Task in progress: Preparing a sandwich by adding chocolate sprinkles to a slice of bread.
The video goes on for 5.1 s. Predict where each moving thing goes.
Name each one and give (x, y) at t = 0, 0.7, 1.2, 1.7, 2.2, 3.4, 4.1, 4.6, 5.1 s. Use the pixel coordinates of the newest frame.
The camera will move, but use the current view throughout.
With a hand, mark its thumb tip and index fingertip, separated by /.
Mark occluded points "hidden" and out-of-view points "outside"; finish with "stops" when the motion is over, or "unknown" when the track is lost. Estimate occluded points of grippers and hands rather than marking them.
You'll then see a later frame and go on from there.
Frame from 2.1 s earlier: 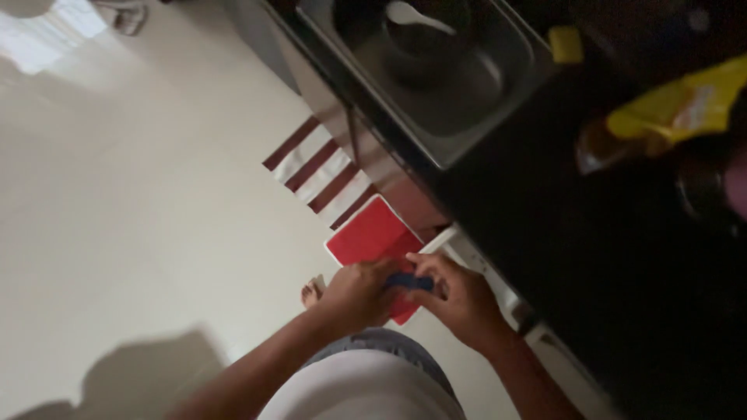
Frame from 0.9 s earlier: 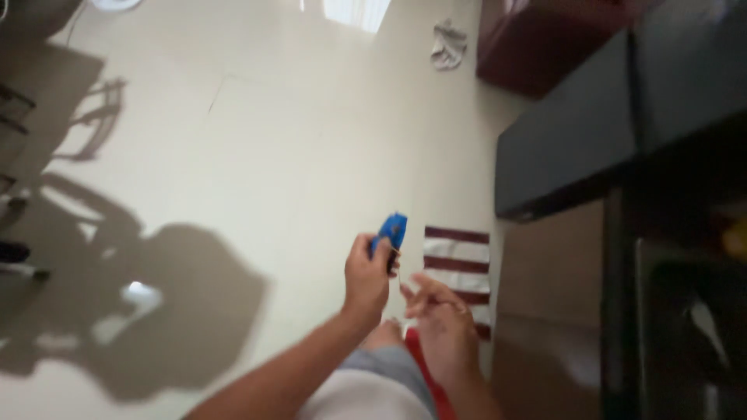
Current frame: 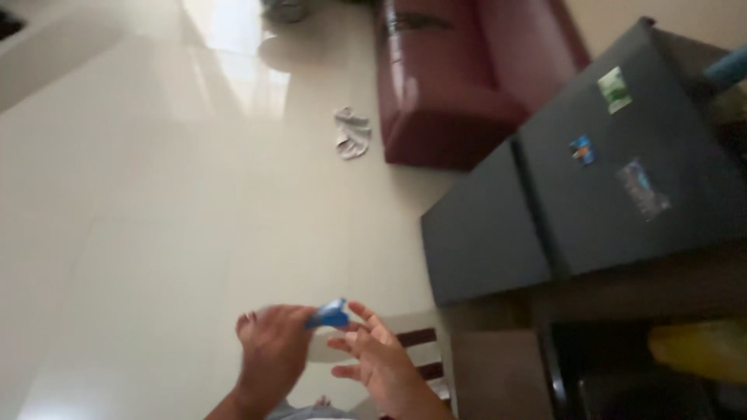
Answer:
small blue packet: (328, 316) (362, 158) (424, 119) (453, 89) (480, 147) hidden hidden hidden hidden
dark lower fridge door: (481, 228) (481, 228) (491, 225) (495, 226) (494, 220) (519, 169) (507, 189) hidden hidden
left hand: (313, 333)/(314, 318) (353, 158)/(350, 154) (416, 114)/(415, 113) (449, 82)/(450, 85) (475, 142)/(480, 142) (466, 124)/(467, 128) unknown
right hand: (350, 331)/(350, 311) (459, 161)/(470, 160) (485, 156)/(493, 159) (487, 156)/(497, 161) (461, 152)/(468, 157) (466, 128)/(475, 138) unknown

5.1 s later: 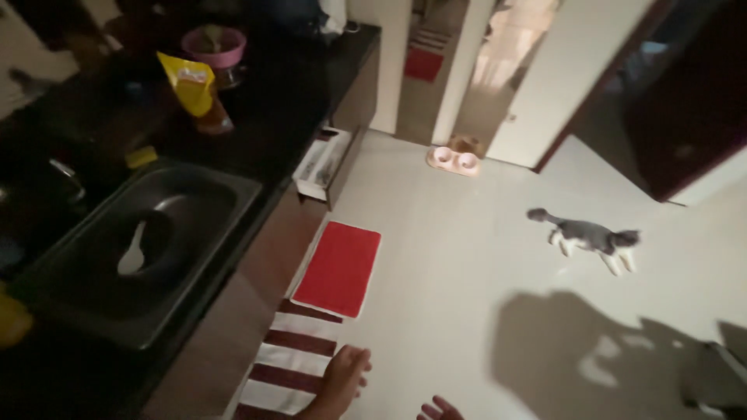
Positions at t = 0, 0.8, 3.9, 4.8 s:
left hand: (368, 355)/(366, 361) (377, 203)/(376, 211) unknown
right hand: (443, 384)/(432, 385) (416, 174)/(405, 182) outside outside

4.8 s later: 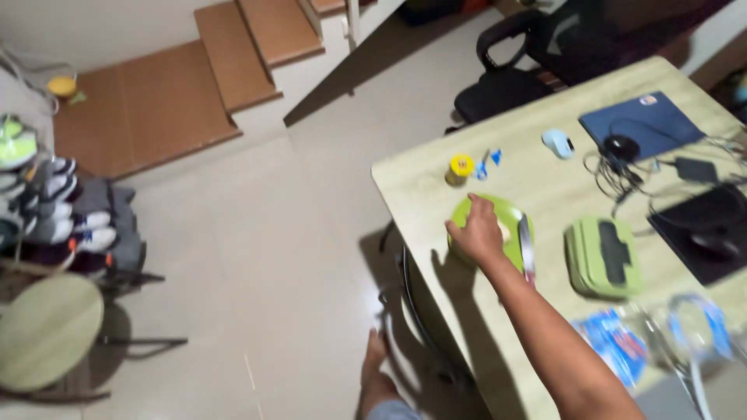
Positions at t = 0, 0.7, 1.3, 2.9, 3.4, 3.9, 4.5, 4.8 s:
small glass jar: (458, 175) (443, 180) (399, 239) hidden hidden outside hidden hidden
yellow jar lid: (462, 165) (449, 170) (410, 240) hidden hidden hidden hidden hidden
right hand: (447, 219)/(471, 190) (435, 175)/(461, 155) (389, 236)/(433, 229) unknown

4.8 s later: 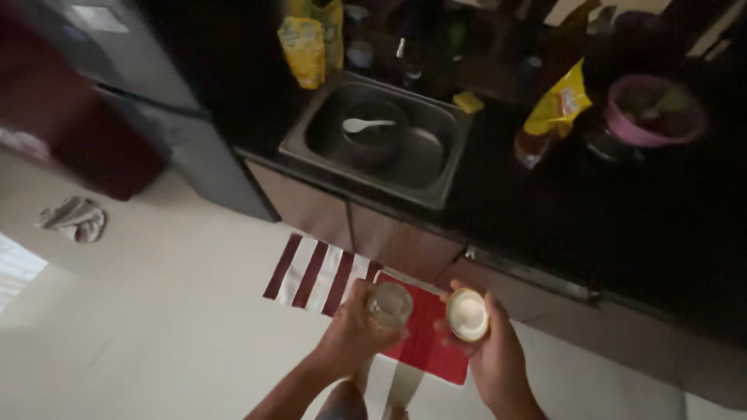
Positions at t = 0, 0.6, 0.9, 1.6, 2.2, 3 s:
small glass jar: (388, 307) (373, 163) (368, 142) (368, 142) hidden hidden
yellow jar lid: (467, 315) (423, 173) (415, 173) (421, 177) (411, 130) (321, 93)
left hand: (402, 332)/(383, 296) (380, 174)/(369, 150) (374, 155)/(361, 133) (370, 146)/(362, 130) (364, 134)/(363, 130) (301, 167)/(308, 164)
right hand: (492, 298)/(457, 287) (438, 164)/(418, 168) (429, 168)/(412, 174) (437, 174)/(419, 185) (422, 123)/(418, 129) (328, 110)/(346, 119)

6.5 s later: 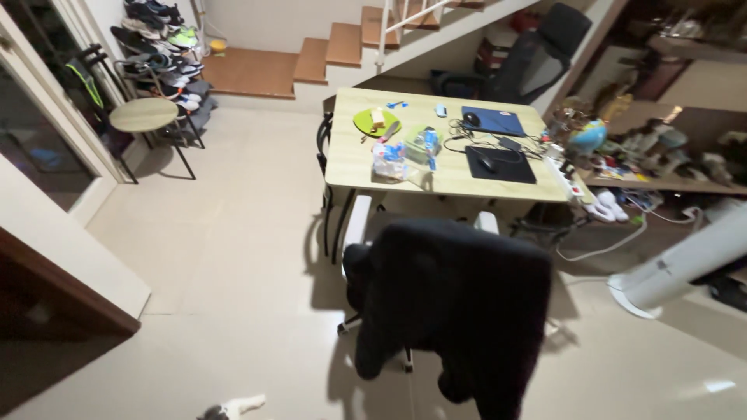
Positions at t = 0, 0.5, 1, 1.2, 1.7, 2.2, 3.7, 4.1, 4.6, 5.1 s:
blue and white plastic bread bag: (397, 159) (397, 159) (397, 159) (397, 159) (397, 159) (395, 158) (339, 105) (306, 79) (301, 86) (307, 95)

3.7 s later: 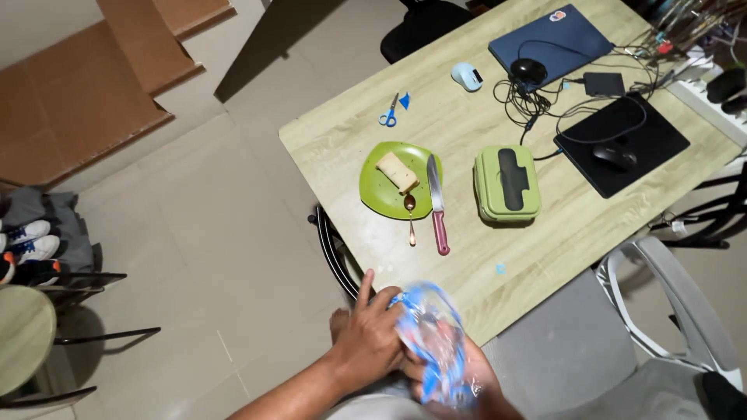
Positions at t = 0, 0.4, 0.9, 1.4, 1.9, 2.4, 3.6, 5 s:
blue and white plastic bread bag: (430, 341) (340, 363) (304, 320) (336, 340) (400, 335) (417, 297) (447, 335) (584, 162)
left hand: (402, 338)/(405, 323) (358, 339)/(361, 328) (295, 309)/(305, 306) (340, 325)/(341, 323) (386, 325)/(385, 323) (406, 282)/(402, 286) (444, 336)/(452, 320) (386, 338)/(383, 320)
right hand: (429, 364)/(396, 367) (362, 357)/(363, 323) (316, 343)/(315, 318) (363, 350)/(358, 360) (494, 275)/(509, 273) (491, 278)/(490, 274) (449, 342)/(440, 336) (589, 155)/(589, 162)

